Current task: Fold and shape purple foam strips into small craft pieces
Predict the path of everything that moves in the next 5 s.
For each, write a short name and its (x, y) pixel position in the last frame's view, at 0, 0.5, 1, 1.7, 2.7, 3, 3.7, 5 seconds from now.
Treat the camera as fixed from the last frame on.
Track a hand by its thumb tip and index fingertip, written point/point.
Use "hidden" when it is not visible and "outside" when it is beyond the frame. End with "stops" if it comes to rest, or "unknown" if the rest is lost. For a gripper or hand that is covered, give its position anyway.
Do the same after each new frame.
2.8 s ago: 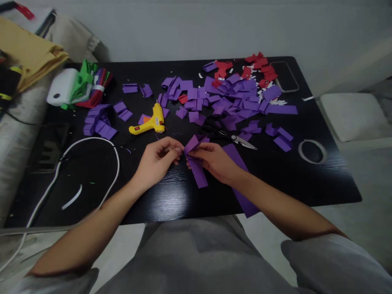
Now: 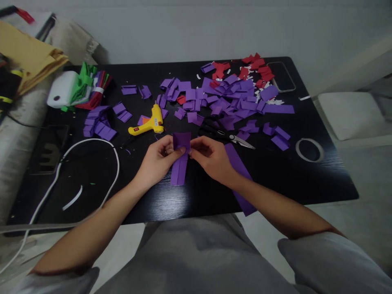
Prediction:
left hand: (188, 150)/(183, 149) (190, 151)/(183, 148) (189, 152)/(180, 149) (185, 152)/(182, 143) (183, 148)/(180, 142) (183, 147)/(180, 141) (185, 151)/(182, 143) (183, 151)/(179, 141)
right hand: (187, 151)/(187, 148) (183, 150)/(188, 148) (182, 156)/(188, 146) (188, 153)/(187, 145) (182, 155)/(187, 150) (181, 156)/(186, 148) (187, 150)/(189, 145) (188, 150)/(189, 145)

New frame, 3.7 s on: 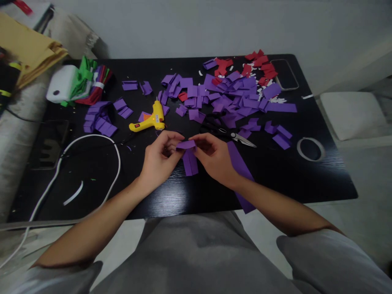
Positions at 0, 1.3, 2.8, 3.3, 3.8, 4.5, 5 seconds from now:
folded purple foam strip: (188, 154) (187, 152) (186, 156) (186, 136) (190, 131) (186, 130) (191, 131)
left hand: (186, 148)/(183, 140) (184, 148)/(180, 138) (181, 146)/(182, 145) (177, 146)/(181, 147) (175, 145)/(171, 133) (186, 145)/(180, 150) (189, 147)/(183, 154)
right hand: (189, 147)/(190, 142) (190, 147)/(190, 142) (193, 147)/(193, 145) (198, 146)/(201, 137) (188, 146)/(192, 151) stops

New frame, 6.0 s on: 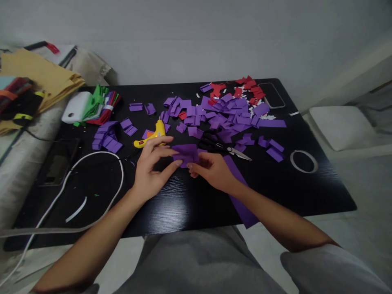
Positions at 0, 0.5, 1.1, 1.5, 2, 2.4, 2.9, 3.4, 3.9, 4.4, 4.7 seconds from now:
folded purple foam strip: (186, 154) (187, 162) (191, 156) (192, 153) (192, 156) (193, 161) (192, 164) (191, 161) (186, 158) stops
left hand: (180, 161)/(179, 154) (178, 160)/(183, 165) (176, 159)/(183, 162) (184, 165)/(183, 153) (182, 162)/(187, 157) (185, 166)/(190, 160) (184, 166)/(189, 162) (181, 164)/(188, 160) (179, 161)/(184, 158) (182, 164)/(189, 159) (181, 163)/(186, 158)
right hand: (185, 166)/(190, 167) (197, 161)/(193, 154) (192, 156)/(195, 155) (196, 154)/(200, 148) (193, 159)/(192, 149) (193, 156)/(193, 154) (191, 159)/(189, 157) (195, 157)/(195, 148) (193, 157)/(194, 149) (193, 157)/(191, 153) (191, 158)/(191, 155)

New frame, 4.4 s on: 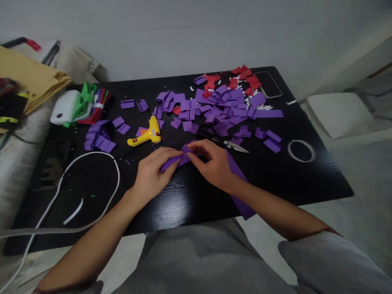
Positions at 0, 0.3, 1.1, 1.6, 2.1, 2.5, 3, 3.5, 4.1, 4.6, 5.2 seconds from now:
left hand: (177, 160)/(184, 155) (177, 159)/(181, 154) (177, 156)/(178, 154) (179, 155)/(178, 154) (179, 155)/(178, 154) (182, 166)/(179, 149) (178, 157)/(179, 150) (177, 156)/(179, 150) (178, 158)/(177, 151) (180, 158)/(177, 153) (172, 157)/(178, 145)
right hand: (188, 153)/(186, 149) (187, 154)/(186, 151) (187, 157)/(183, 153) (187, 157)/(182, 154) (183, 159)/(183, 153) (185, 154)/(190, 147) (184, 158)/(188, 154) (183, 159)/(185, 156) (181, 159)/(189, 152) (184, 155)/(190, 148) (188, 149)/(195, 144)

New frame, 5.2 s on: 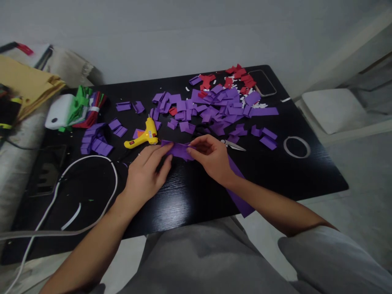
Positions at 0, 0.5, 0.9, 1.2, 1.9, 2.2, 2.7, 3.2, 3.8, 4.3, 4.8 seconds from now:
folded purple foam strip: (179, 151) (180, 150) (178, 148) (173, 148) (173, 148) (170, 149) (170, 147) (170, 151) (171, 152) (177, 161) (181, 163)
left hand: (170, 158)/(175, 146) (169, 158)/(174, 156) (167, 161)/(174, 159) (172, 160)/(157, 140) (179, 160)/(177, 162) (179, 158)/(176, 158) (178, 158)/(175, 161) (182, 161)/(175, 160) (175, 157)/(168, 160) (180, 161)/(169, 159) (177, 160)/(175, 161)
right hand: (185, 150)/(192, 144) (188, 148)/(192, 145) (191, 152)/(184, 151) (184, 154)/(182, 153) (184, 156)/(181, 157) (184, 158)/(178, 158) (182, 159)/(179, 156) (184, 159)/(178, 161) (184, 156)/(182, 150) (178, 166)/(179, 163) (180, 163)/(180, 162)

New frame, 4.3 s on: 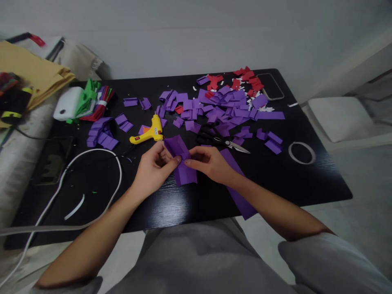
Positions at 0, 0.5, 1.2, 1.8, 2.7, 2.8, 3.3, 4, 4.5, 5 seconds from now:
folded purple foam strip: (182, 159) (186, 161) (184, 163) (184, 163) (183, 163) (183, 163) (191, 159) stops
left hand: (185, 159)/(175, 157) (182, 158)/(180, 159) (179, 156)/(177, 151) (180, 158)/(178, 149) (178, 160)/(177, 152) (178, 160)/(177, 152) (182, 157)/(179, 159) (179, 155)/(181, 161) stops
right hand: (183, 164)/(183, 161) (184, 161)/(184, 160) (182, 162)/(183, 159) (182, 162)/(183, 159) (179, 165)/(181, 155) (179, 165)/(181, 155) (186, 155)/(186, 151) (188, 159)/(188, 154) (187, 157)/(186, 160) (189, 161)/(182, 159)

